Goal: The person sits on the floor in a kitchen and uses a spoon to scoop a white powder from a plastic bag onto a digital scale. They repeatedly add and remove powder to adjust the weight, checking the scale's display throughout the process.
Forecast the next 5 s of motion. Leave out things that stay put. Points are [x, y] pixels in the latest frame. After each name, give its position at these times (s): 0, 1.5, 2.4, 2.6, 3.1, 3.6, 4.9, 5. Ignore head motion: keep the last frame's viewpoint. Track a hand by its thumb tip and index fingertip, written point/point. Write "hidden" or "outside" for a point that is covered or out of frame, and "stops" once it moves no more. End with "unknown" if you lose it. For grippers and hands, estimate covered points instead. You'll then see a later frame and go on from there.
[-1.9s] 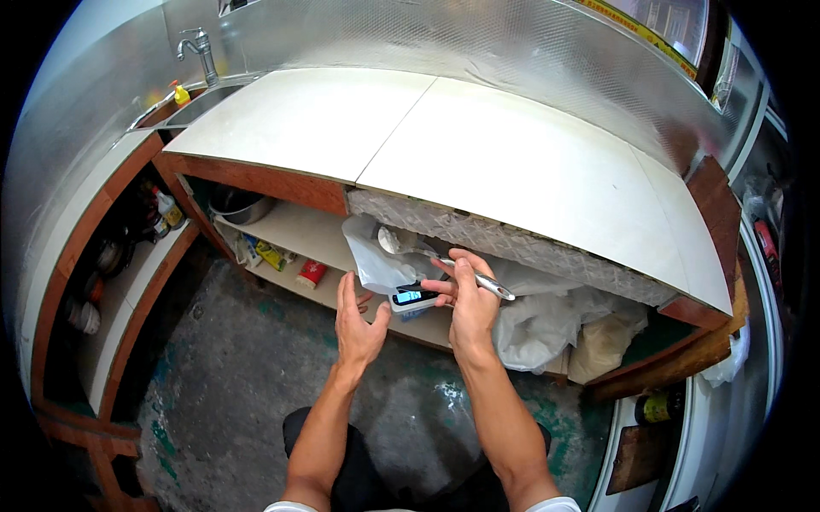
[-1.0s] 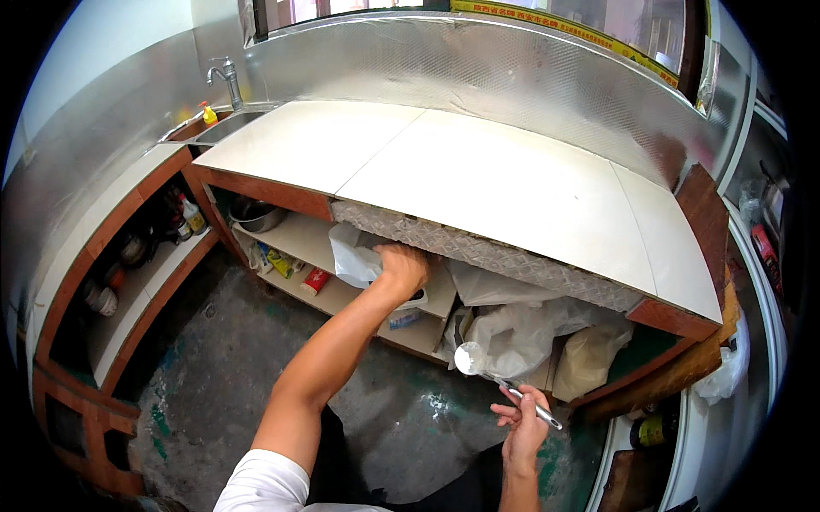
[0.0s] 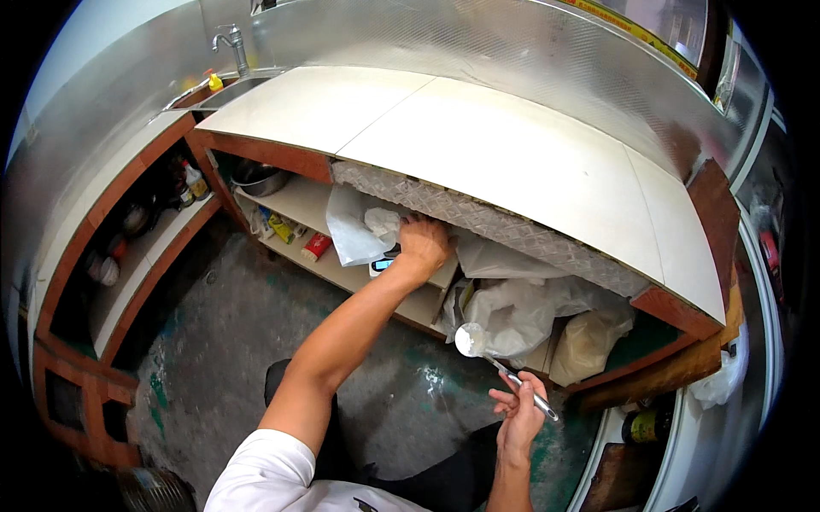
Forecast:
metal ladle spoon: [502, 369] [490, 329] [517, 358] [456, 301] [409, 234] stops
left hand: [453, 239]/[439, 211] [403, 387]/[401, 358] [414, 383]/[414, 356] [417, 385]/[418, 358] [414, 386]/[415, 358] stops
right hand: [529, 383]/[521, 374] [495, 335]/[496, 329] [531, 378]/[530, 371] [476, 337]/[474, 327] [406, 243]/[403, 236] [413, 239]/[411, 234] [409, 235]/[407, 229] [408, 234]/[406, 229]

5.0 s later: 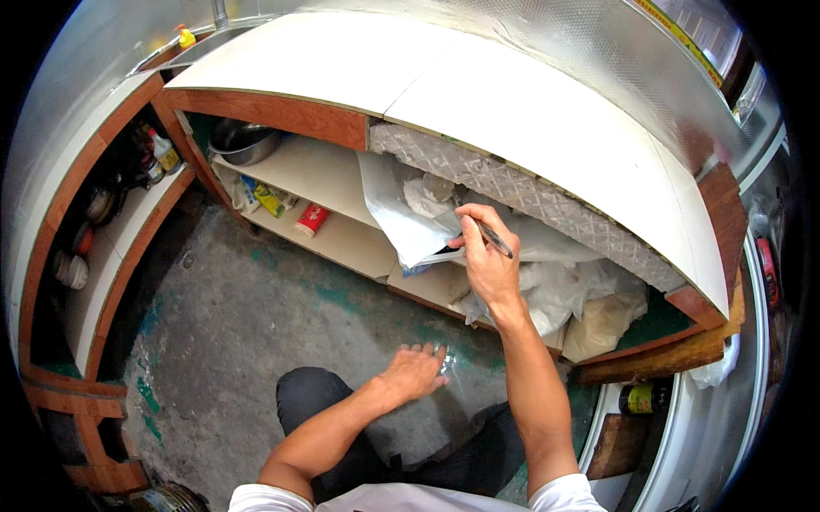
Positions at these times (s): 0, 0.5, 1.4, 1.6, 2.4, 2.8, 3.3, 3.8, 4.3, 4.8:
metal ladle spoon: [469, 215] [463, 218] [479, 219] [484, 217] [575, 336] [542, 322] [512, 315] [539, 324] [548, 340] [504, 334]
small plastic powder bag with yellow label: [471, 305] [471, 305] [471, 305] [471, 305] [471, 305] [471, 305] [471, 305] [471, 305] [471, 305] [477, 284]
left hand: [445, 380]/[440, 350] [445, 380]/[441, 349] [444, 381]/[441, 348] [445, 381]/[442, 349] [441, 387]/[439, 355] [445, 389]/[445, 358] [441, 387]/[441, 358] [450, 378]/[450, 353] [476, 332]/[482, 303] [475, 321]/[474, 296]
right hand: [465, 220]/[460, 212] [464, 220]/[456, 215] [483, 215]/[474, 209] [486, 216]/[477, 210] [600, 356]/[592, 348] [543, 327]/[539, 323] [509, 332]/[507, 323] [530, 341]/[533, 333] [537, 358]/[540, 349] [490, 371]/[493, 360]

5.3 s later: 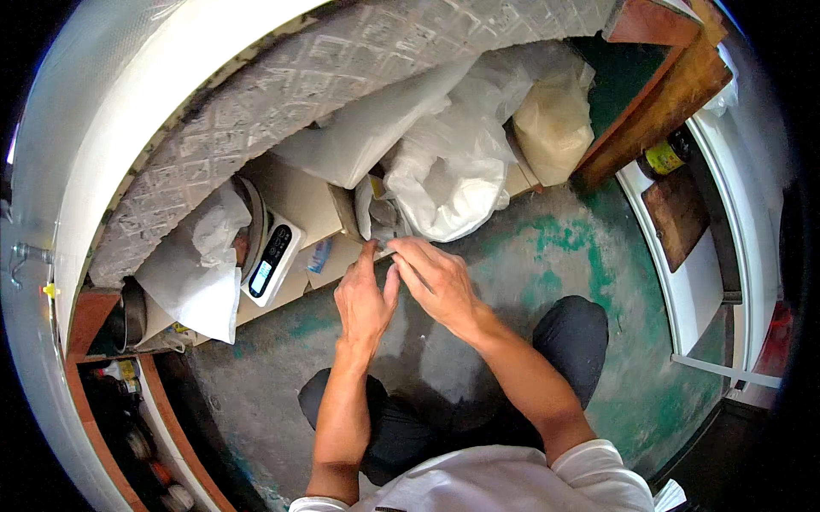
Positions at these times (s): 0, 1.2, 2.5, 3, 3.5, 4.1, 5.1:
metal ladle spoon: [389, 241] [401, 245] [419, 257] [443, 262] [290, 280] [225, 263] [320, 247]
small plastic powder bag with yellow label: [377, 211] [372, 217] [373, 213] [374, 214] [379, 234] hidden [377, 239]
left hand: [393, 268]/[370, 241] [391, 272]/[370, 244] [395, 269]/[373, 244] [402, 270]/[380, 243] [405, 279]/[381, 251] [385, 283]/[359, 255] [378, 283]/[355, 256]
right hand: [401, 261]/[396, 247] [400, 255]/[400, 238] [431, 279]/[430, 256] [489, 297]/[480, 270] [374, 341]/[369, 276] [258, 295]/[234, 271] [410, 299]/[401, 241]

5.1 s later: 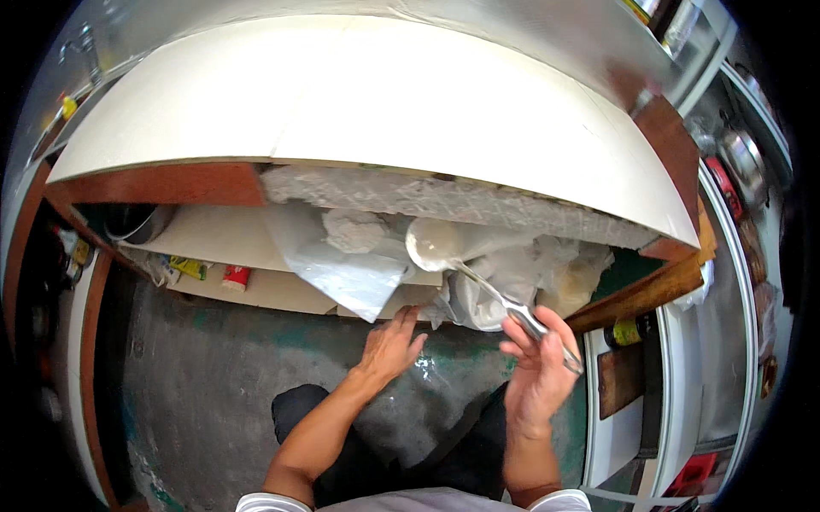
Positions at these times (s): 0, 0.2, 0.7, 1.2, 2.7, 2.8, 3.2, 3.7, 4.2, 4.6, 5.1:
metal ladle spoon: [492, 293] [538, 328] [506, 339] [472, 326] [513, 337] [517, 338] [522, 321] [525, 333] [496, 308] hidden hidden
small plastic powder bag with yellow label: [439, 305] [439, 295] [436, 289] [439, 293] stops
left hand: [422, 336]/[414, 309] [428, 338]/[421, 309] [453, 343]/[449, 314] [448, 344]/[445, 312] [443, 340]/[439, 317] [443, 340]/[439, 317] [437, 332]/[429, 306] [410, 336]/[399, 311] [321, 335]/[318, 305] [289, 281]/[288, 260] [287, 254]/[295, 245]
right hand: [555, 333]/[538, 310] [578, 369]/[568, 349] [515, 367]/[513, 351] [469, 353]/[471, 337] [511, 371]/[512, 359] [513, 370]/[515, 358] [520, 341]/[519, 331] [523, 362]/[524, 351] [505, 317]/[506, 309] [487, 288]/[483, 274] [428, 225]/[419, 221]

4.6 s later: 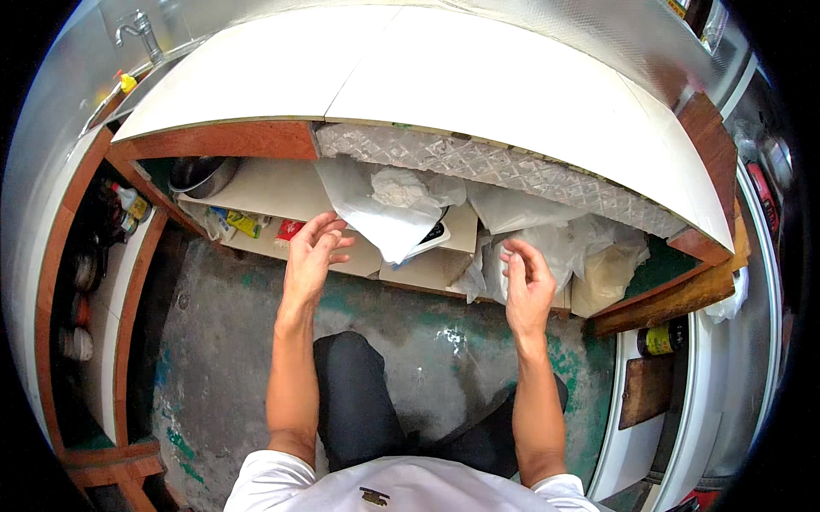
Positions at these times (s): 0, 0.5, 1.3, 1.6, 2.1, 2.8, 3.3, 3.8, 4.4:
metal ladle spoon: hidden hidden hidden [534, 292] [517, 292] [526, 274] [522, 292] [542, 320] [540, 316]
left hand: [334, 230]/[337, 215] [336, 208]/[344, 204] [330, 208]/[337, 203] [314, 212]/[318, 212] [380, 287]/[379, 284] [472, 278]/[463, 297] [466, 274]/[466, 291] [467, 275]/[470, 289] [472, 275]/[474, 289]
right hand: [514, 256]/[513, 243] [468, 195]/[460, 192] [490, 206]/[483, 202] [554, 266]/[548, 257] [511, 314]/[527, 295] [523, 280]/[526, 272] [517, 315]/[522, 302] [538, 357]/[546, 340] [539, 354]/[543, 337]

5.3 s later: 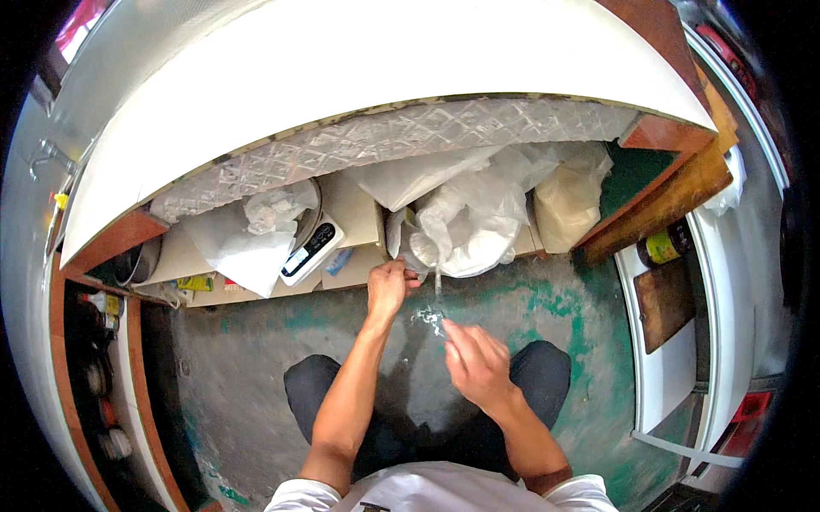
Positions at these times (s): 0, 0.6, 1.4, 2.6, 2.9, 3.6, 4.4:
metal ladle spoon: [438, 292] [401, 274] [406, 263] [414, 267] [425, 269] [425, 266] [411, 275]
left hand: [400, 255]/[413, 270] [392, 259]/[398, 275] [391, 259]/[398, 278] [396, 259]/[402, 274] [396, 260]/[405, 273] [399, 255]/[406, 268] [406, 255]/[410, 267]
right hand: [449, 343]/[449, 321] [407, 287]/[410, 271] [411, 282]/[413, 269] [419, 286]/[421, 269] [434, 295]/[435, 279] [432, 293]/[432, 276] [423, 297]/[418, 280]

